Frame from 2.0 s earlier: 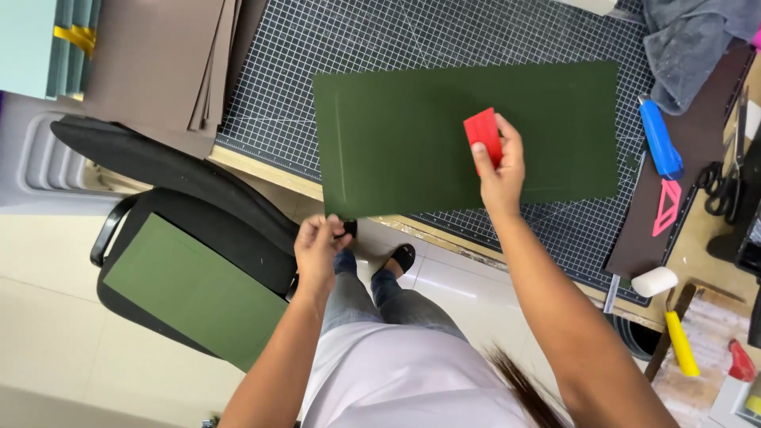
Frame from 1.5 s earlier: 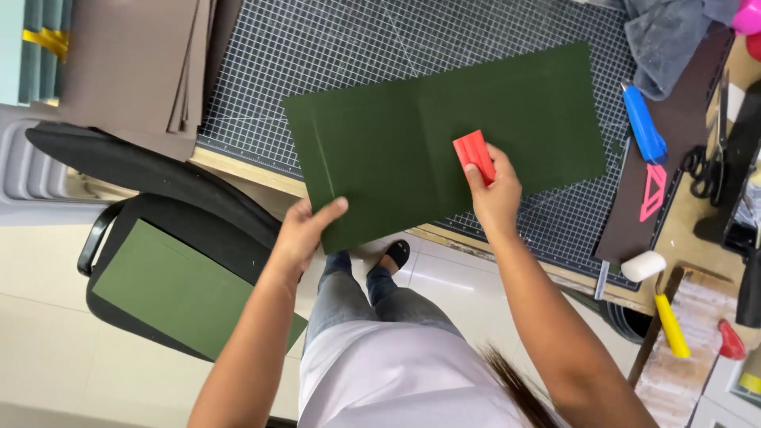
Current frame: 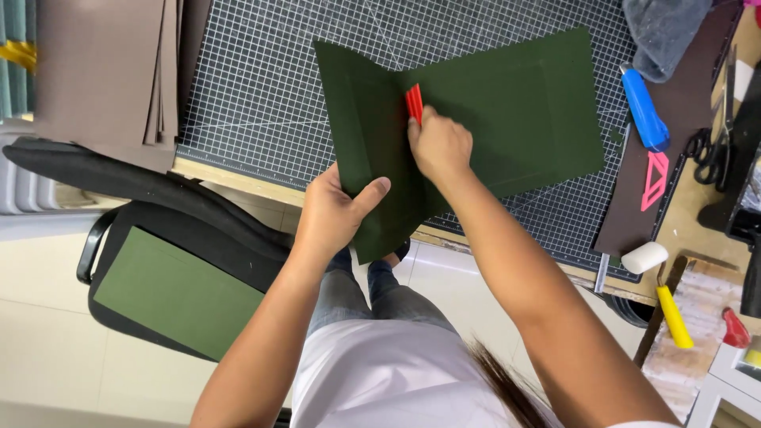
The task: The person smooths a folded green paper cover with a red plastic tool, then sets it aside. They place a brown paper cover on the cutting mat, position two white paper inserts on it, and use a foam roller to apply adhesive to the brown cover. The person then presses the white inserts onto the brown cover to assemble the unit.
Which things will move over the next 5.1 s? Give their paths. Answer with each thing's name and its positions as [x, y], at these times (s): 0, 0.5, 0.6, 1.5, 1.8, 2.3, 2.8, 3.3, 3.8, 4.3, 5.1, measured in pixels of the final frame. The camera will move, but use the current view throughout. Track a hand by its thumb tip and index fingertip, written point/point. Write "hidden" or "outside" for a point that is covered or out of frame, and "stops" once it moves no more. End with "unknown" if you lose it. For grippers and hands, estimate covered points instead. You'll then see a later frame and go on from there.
green paper cover: [438, 140] [434, 136] [434, 136] [441, 139] [444, 136] [441, 133] [439, 136] [439, 138] [437, 134] [431, 130] [434, 122]
red plastic squeegee: [415, 105] [424, 149] [429, 170] [467, 175] [464, 166] [456, 103] [456, 104] [464, 172] [453, 77] [520, 76] [453, 53]
left hand: [387, 183]/[376, 179] [389, 180]/[376, 179] [388, 179]/[374, 179] [390, 178]/[380, 170] [404, 177]/[394, 167] [401, 175]/[391, 164] [394, 173]/[383, 165] [384, 175]/[374, 171] [361, 176]/[359, 169] [307, 145]/[295, 125] [451, 256]/[458, 218]
right hand: [410, 121]/[424, 129] [421, 166]/[434, 172] [427, 187]/[437, 191] [465, 186]/[471, 192] [460, 179]/[467, 186] [452, 120]/[462, 129] [449, 121]/[459, 128] [462, 184]/[467, 195] [452, 88]/[461, 111] [521, 91]/[534, 83] [461, 68]/[459, 34]

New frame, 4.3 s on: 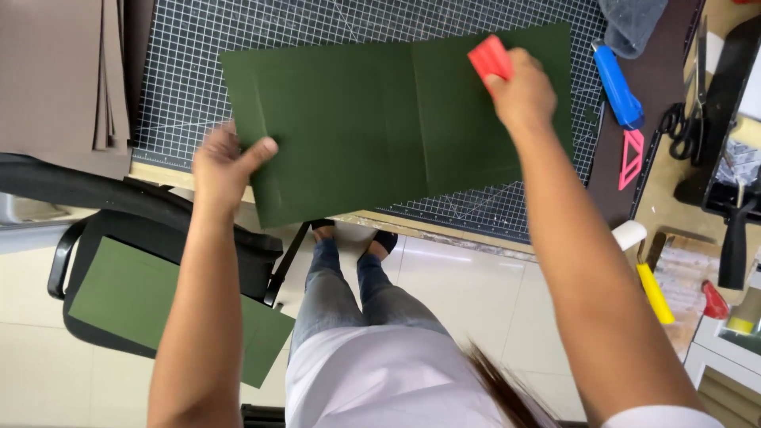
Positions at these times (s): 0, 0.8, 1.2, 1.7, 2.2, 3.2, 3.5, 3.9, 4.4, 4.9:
red plastic squeegee: [491, 61] [421, 40] [428, 180] [380, 59] [370, 81] [275, 134] [483, 93] [259, 64] [565, 54] [551, 112]
left hand: [271, 143]/[258, 124] [432, 249]/[436, 210] [430, 250]/[433, 213] [412, 248]/[413, 214] [406, 250]/[404, 209] [337, 228]/[330, 193] [298, 222]/[292, 189] [297, 220]/[290, 188] [302, 213]/[293, 186] [471, 108]/[479, 57]
right hand: [493, 76]/[506, 67] [431, 55]/[425, 19] [439, 189]/[428, 162] [395, 71]/[384, 40] [381, 93]/[372, 60] [284, 150]/[281, 118] [478, 105]/[498, 96] [268, 90]/[274, 49] [556, 69]/[587, 45] [538, 121]/[573, 106]

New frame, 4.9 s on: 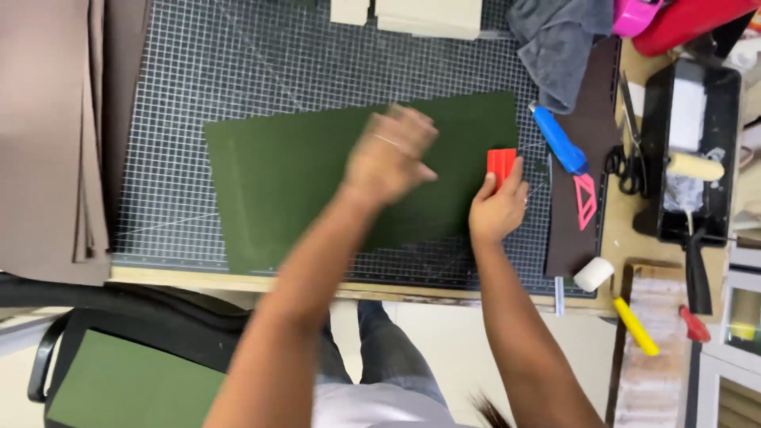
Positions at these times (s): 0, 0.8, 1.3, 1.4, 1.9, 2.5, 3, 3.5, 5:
red plastic squeegee: [502, 166] [501, 167] [514, 156] [455, 156] [473, 109] [432, 157] [417, 196] [398, 213] [423, 216]
left hand: [428, 173]/[427, 129] [447, 153]/[450, 113] [333, 209]/[299, 171] [308, 213]/[270, 181] [302, 216]/[260, 184] [274, 236]/[234, 206] [269, 245]/[239, 210] stops
right hand: [492, 175]/[521, 160] [492, 177]/[520, 160] [511, 166]/[534, 148] [449, 168]/[466, 148] [470, 119]/[490, 99] [428, 170]/[452, 147] [413, 209]/[429, 201] [398, 226]/[412, 203] [423, 228]/[436, 206]

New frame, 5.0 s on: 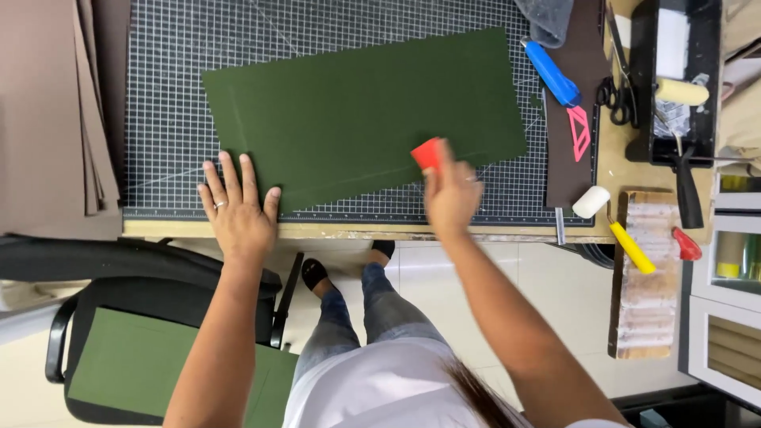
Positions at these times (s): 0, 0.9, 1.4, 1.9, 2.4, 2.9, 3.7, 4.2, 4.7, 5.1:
green paper cover: [369, 119] [369, 119] [369, 119] [369, 119] [369, 119] [369, 119] [369, 119] [350, 147] [351, 134] [307, 189]
red plastic squeegee: [428, 155] [449, 93] [414, 107] [315, 122] [235, 102] [285, 75] [547, 125] [555, 148] stops
left hand: [278, 191]/[245, 158] [278, 189]/[244, 158] [268, 201]/[239, 168] [266, 238]/[259, 212] [267, 244]/[257, 216] [270, 244]/[257, 216] [279, 235]/[263, 212] [321, 261]/[293, 232] [281, 225]/[276, 230] [236, 299]/[216, 297]
right hand: [429, 167]/[440, 143] [448, 104]/[470, 91] [409, 115]/[428, 113] [321, 140]/[328, 122] [245, 120]/[247, 85] [297, 89]/[300, 58] [538, 131]/[568, 116] [524, 151]/[540, 129] [423, 228]/[428, 186] [396, 232]/[388, 199]

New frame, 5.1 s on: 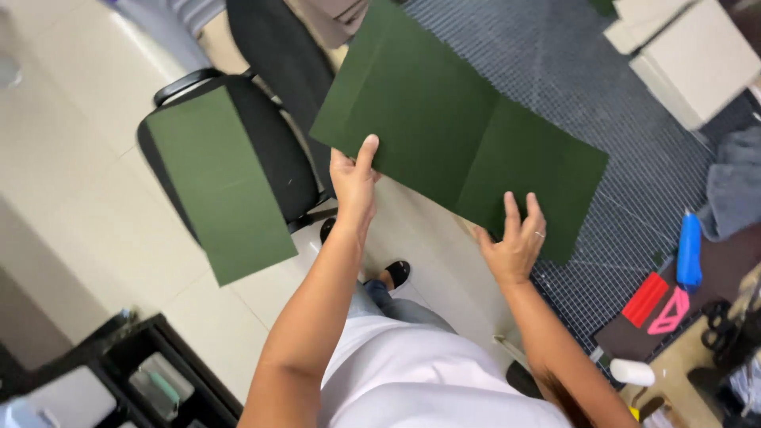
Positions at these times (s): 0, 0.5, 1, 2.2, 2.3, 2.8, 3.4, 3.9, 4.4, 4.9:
green paper cover: [458, 140] [79, 171] [137, 189] [223, 184] stops
brown paper sheet: [333, 10] [333, 10] [333, 10] outside outside [408, 22] [566, 120] [666, 156] [565, 150] [516, 159]
left hand: [374, 136]/[358, 126] outside [41, 67]/outside [361, 5]/outside outside [389, 122]/[389, 128] outside outside [454, 55]/[490, 35] [418, 100]/[424, 98]
right hand: [479, 229]/[510, 194] [325, 190]/[282, 169] [228, 226]/[232, 227] [384, 241]/[390, 237] [386, 240]/[393, 237] [445, 108]/[447, 57] [702, 210]/[703, 208] outside [678, 296]/[671, 280] [580, 264]/[579, 261]

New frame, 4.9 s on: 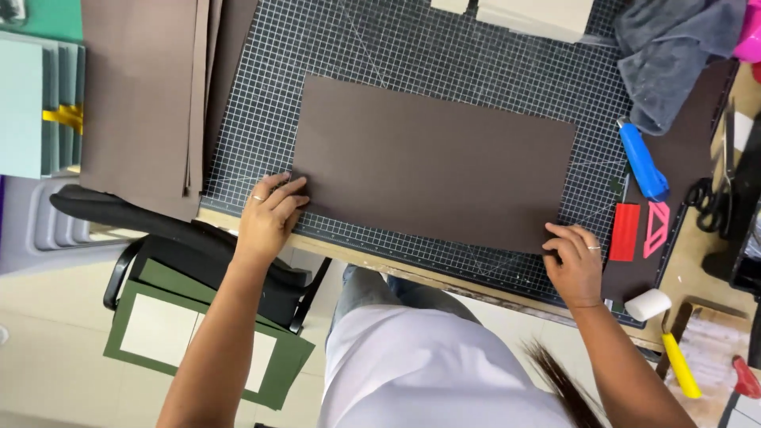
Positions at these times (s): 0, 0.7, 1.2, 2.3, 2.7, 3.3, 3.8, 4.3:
brown paper sheet: [433, 164] [458, 203] [472, 196] [422, 152] [415, 137] [415, 148] [407, 154] [382, 167]
left hand: [302, 205]/[306, 200] [298, 156]/[288, 120] [312, 160]/[279, 80] [477, 284]/[507, 223] [476, 238]/[494, 225] [460, 208]/[459, 189] [452, 214]/[454, 201] [416, 201]/[417, 184]
right hand: [547, 240]/[544, 243] [633, 220]/[647, 208] [669, 179]/[673, 176] [534, 214]/[548, 214] [520, 216]/[506, 223] [520, 218]/[539, 193] [478, 211]/[491, 197] [496, 192]/[500, 193]

